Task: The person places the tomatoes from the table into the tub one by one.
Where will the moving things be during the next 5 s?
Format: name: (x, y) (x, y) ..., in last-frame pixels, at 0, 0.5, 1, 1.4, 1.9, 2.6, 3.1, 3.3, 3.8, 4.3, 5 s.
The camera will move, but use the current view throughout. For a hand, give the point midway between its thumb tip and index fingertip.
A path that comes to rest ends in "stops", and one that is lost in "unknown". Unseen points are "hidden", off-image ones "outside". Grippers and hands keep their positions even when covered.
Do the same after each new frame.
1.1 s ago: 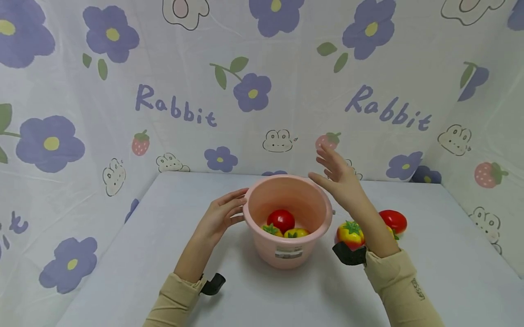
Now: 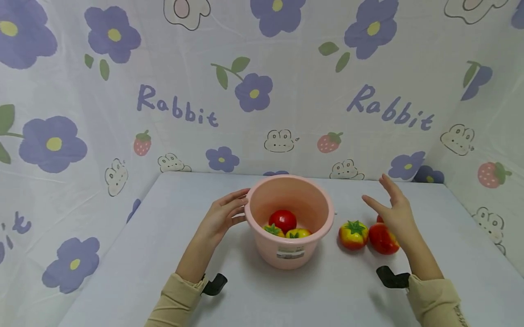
red and yellow tomato: (381, 219) (381, 219) (392, 219) (392, 218) (396, 213) (389, 195) (379, 180) (372, 175) (354, 159) (326, 148) (299, 147)
right hand: (369, 182) (390, 196) (391, 208) (390, 207) (394, 200) (388, 181) (377, 168) (371, 162) (352, 149) (328, 139) (301, 139)

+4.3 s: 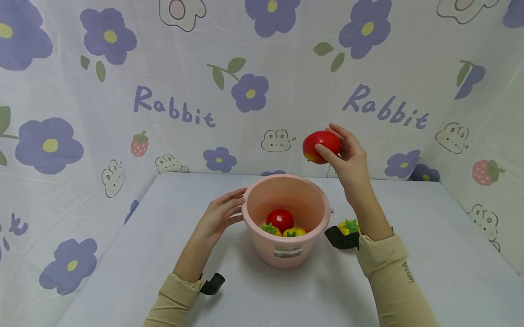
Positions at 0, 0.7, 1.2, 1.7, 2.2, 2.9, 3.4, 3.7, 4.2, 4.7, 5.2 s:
red and yellow tomato: (321, 147) (294, 147) (275, 154) (283, 219) stops
right hand: (323, 138) (297, 138) (280, 144) (273, 146) (281, 145) (309, 152) (325, 162) (336, 169) (358, 185) (374, 201) (374, 210)

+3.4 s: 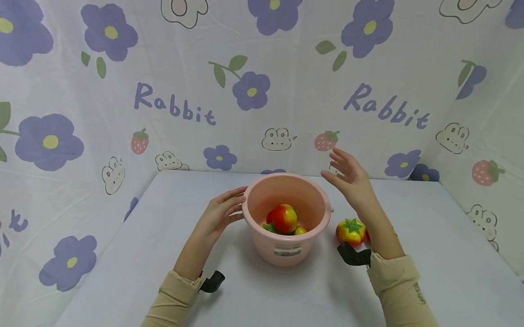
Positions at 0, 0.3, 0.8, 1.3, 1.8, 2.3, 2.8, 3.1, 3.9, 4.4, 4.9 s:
red and yellow tomato: (368, 238) (368, 238) (368, 238) (368, 238) (378, 235) (379, 231) (379, 223) (376, 207) (344, 166) (317, 153) (299, 150)
right hand: (327, 161) (337, 168) (359, 185) (374, 201) (375, 209) (376, 211) (376, 204) (374, 189) (344, 153) (317, 141) (299, 139)

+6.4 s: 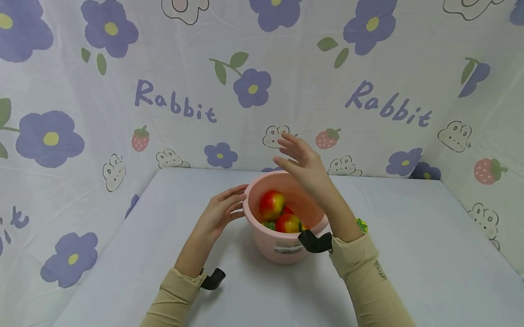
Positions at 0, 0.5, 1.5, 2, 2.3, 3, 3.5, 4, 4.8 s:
red and yellow tomato with green leaves: (362, 226) (362, 226) (362, 226) (356, 230) (364, 230) (364, 223) (362, 209) (355, 189) (332, 166)
right hand: (281, 149) (302, 153) (336, 185) (349, 202) (357, 209) (359, 203) (357, 190) (351, 171) (328, 152)

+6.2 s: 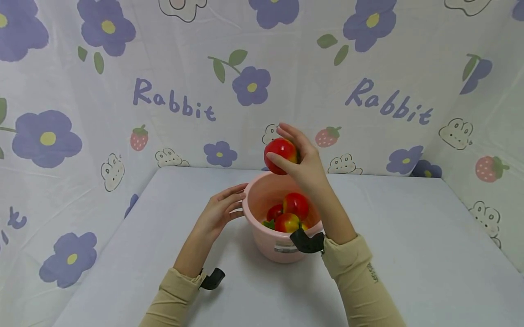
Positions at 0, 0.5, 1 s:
red and yellow tomato with green leaves: (282, 156) (270, 160) (268, 210)
right hand: (278, 143) (267, 147) (277, 161)

